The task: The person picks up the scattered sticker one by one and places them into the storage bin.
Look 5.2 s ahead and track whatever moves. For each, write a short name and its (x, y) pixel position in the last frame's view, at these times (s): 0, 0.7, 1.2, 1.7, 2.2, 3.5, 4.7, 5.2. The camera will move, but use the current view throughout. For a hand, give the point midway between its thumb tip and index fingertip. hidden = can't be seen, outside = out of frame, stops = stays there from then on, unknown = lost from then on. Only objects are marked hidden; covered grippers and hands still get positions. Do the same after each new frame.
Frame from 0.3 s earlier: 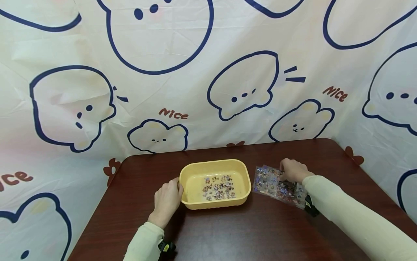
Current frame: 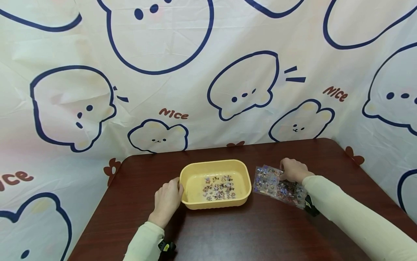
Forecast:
clear sticker sheet with small cartoon figures: (277, 183) (277, 183) (277, 183) (276, 183) (276, 184) (276, 178) (275, 173) (273, 170)
right hand: (275, 176) (275, 176) (275, 176) (276, 175) (278, 172) (278, 168) (281, 164) (279, 161)

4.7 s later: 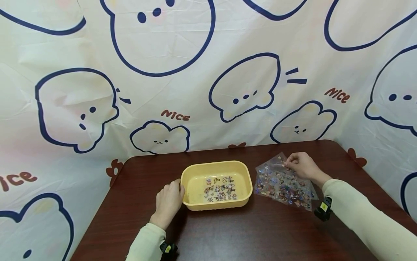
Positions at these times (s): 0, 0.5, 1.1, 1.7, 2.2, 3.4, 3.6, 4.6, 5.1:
clear sticker sheet with small cartoon figures: (276, 175) (274, 172) (270, 168) (264, 167) (260, 168) (244, 174) (241, 175) (232, 180) (229, 182)
right hand: (282, 165) (280, 163) (277, 160) (271, 159) (266, 159) (250, 164) (247, 165) (236, 171) (232, 173)

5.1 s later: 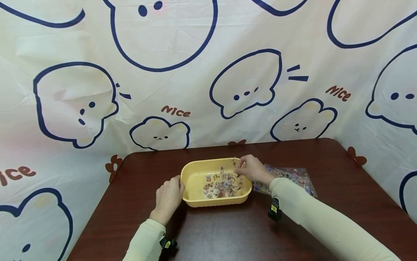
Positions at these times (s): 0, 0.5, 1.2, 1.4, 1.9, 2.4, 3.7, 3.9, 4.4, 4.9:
clear sticker sheet with small cartoon figures: (229, 179) (225, 182) (221, 184) stops
right hand: (232, 171) (228, 173) (227, 180) (227, 180) (227, 182) (225, 176) (241, 163) (243, 162) (249, 163) (256, 165)

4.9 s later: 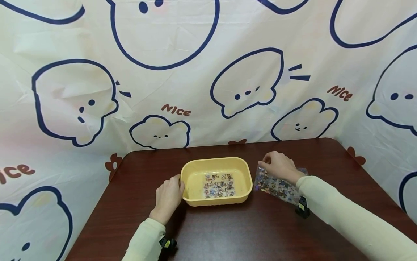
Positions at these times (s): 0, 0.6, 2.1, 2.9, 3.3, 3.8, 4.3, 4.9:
clear sticker sheet with colorful cartoon figures: (276, 183) (276, 183) (275, 182) (275, 183) (276, 182) (279, 180) (278, 178) (277, 174)
right hand: (257, 165) (265, 170) (275, 177) (280, 170) (281, 170) (281, 167) (281, 166) (279, 163)

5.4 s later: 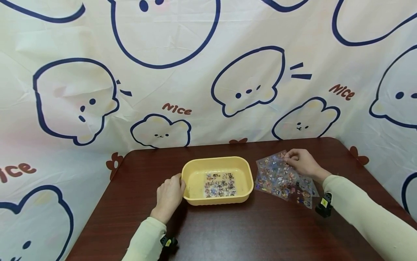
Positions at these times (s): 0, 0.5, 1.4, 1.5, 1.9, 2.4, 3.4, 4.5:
clear sticker sheet with colorful cartoon figures: (278, 170) (277, 166) (274, 162) (273, 162) (268, 164) (262, 168) (250, 170) (240, 171)
right hand: (281, 159) (282, 155) (279, 150) (278, 151) (274, 154) (267, 157) (256, 159) (245, 160)

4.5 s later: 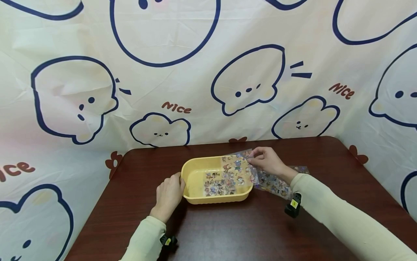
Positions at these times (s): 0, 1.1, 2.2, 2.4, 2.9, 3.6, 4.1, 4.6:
clear sticker sheet with colorful cartoon figures: (240, 170) (230, 174) (222, 178) (221, 179) (219, 181) (216, 182) (214, 184) (211, 184)
right hand: (245, 159) (235, 162) (224, 167) (223, 169) (219, 171) (217, 169) (214, 170) (213, 176)

